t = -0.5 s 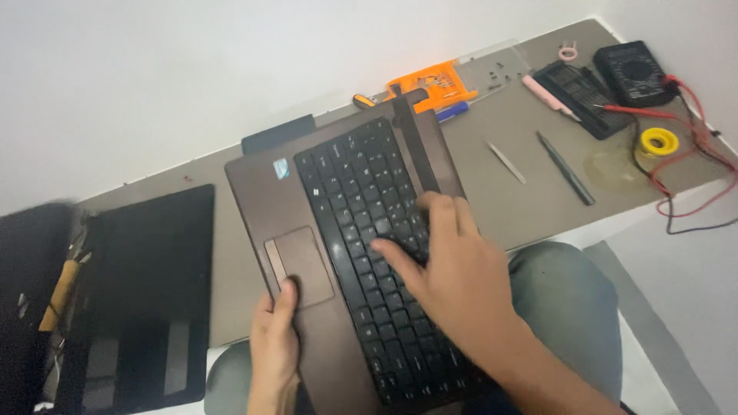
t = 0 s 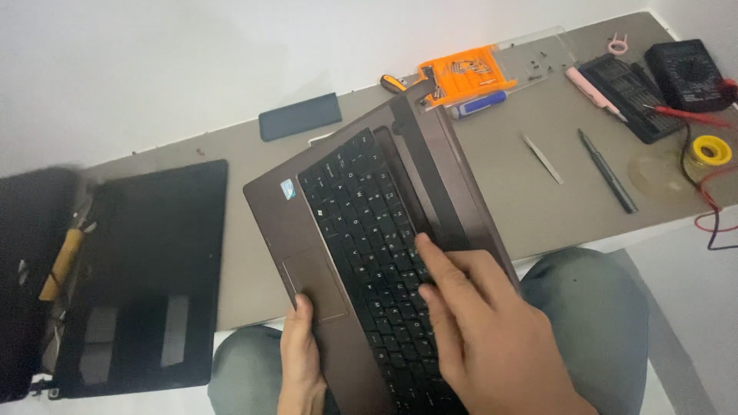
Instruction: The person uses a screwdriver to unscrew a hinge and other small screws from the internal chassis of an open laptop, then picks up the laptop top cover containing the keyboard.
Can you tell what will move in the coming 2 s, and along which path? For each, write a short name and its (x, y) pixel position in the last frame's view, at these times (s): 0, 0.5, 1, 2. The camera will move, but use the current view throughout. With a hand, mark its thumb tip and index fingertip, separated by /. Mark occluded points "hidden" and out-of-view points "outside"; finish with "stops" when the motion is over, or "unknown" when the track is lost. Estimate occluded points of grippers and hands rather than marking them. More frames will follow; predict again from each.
brown laptop top cover with black keyboard: (386, 267) (374, 263) (365, 260) (410, 275)
left hand: (299, 297)/(319, 279) (300, 302)/(321, 285) (295, 309)/(313, 291) (297, 282)/(317, 272)
right hand: (430, 297)/(420, 239) (423, 268)/(416, 230) (402, 273)/(404, 228) (485, 330)/(471, 323)

